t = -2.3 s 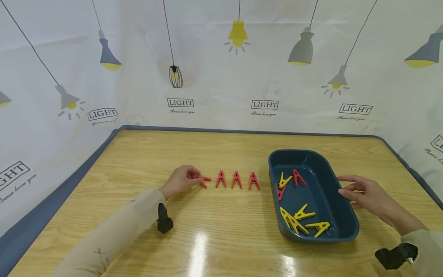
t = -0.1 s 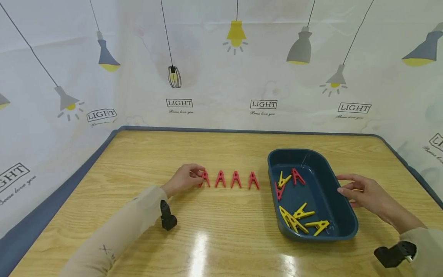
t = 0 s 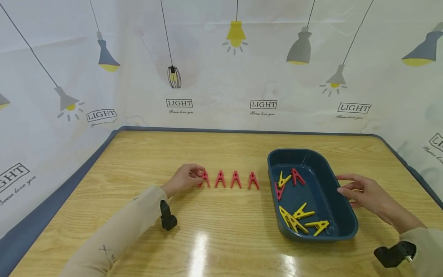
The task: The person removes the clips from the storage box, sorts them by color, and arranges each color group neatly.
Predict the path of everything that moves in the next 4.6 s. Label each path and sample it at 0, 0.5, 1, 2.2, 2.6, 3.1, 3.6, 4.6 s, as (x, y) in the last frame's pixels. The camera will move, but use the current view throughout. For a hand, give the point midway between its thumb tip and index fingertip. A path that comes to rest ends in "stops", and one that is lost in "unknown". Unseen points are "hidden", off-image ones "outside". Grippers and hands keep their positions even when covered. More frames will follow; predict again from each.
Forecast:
left hand: (206, 173) (207, 167) (237, 165) (301, 171) (301, 170) (302, 162) (305, 163) (300, 173)

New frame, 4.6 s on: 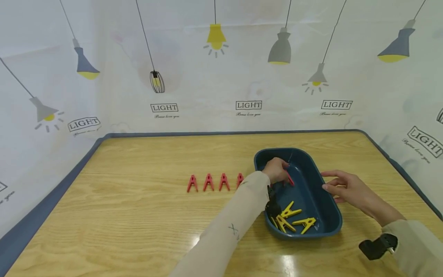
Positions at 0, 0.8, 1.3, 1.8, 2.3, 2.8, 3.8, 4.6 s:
red clip: (289, 179) (291, 182) (293, 183) (293, 183) (294, 182) (298, 174) (275, 170) (210, 164)
left hand: (286, 172) (289, 178) (293, 179) (292, 179) (292, 179) (295, 171) (275, 165) (214, 159)

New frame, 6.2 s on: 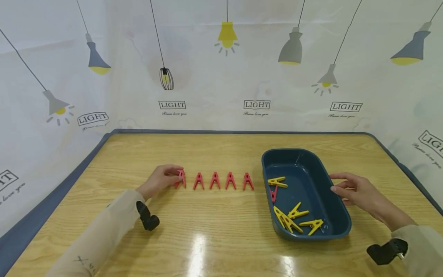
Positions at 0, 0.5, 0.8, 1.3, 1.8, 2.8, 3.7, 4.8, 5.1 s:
left hand: (185, 171) (186, 173) (187, 174) (185, 172) (204, 160) (282, 173) (287, 184) (283, 192) (281, 192)

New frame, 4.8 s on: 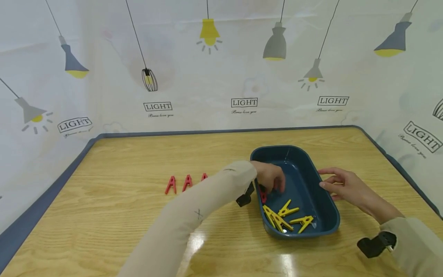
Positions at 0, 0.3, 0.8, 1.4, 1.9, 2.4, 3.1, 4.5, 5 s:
red clip: (264, 197) (264, 197) (265, 200) (274, 196) (277, 195) (283, 195) (283, 192) (294, 186) (272, 183)
left hand: (272, 190) (270, 190) (267, 194) (278, 188) (276, 190) (279, 193) (282, 190) (295, 186) (275, 185)

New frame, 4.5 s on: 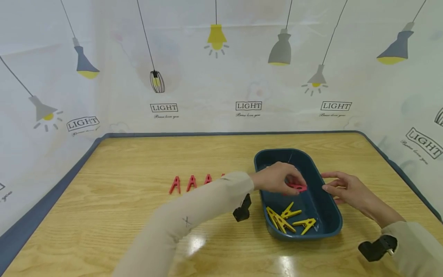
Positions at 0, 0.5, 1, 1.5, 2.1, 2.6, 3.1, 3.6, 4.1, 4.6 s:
red clip: (298, 187) (277, 184) (237, 167) (195, 158) (165, 168) (160, 178) (161, 182) stops
left hand: (298, 188) (279, 187) (242, 167) (200, 156) (172, 163) (165, 172) (166, 176) (163, 177) (162, 180) (162, 180)

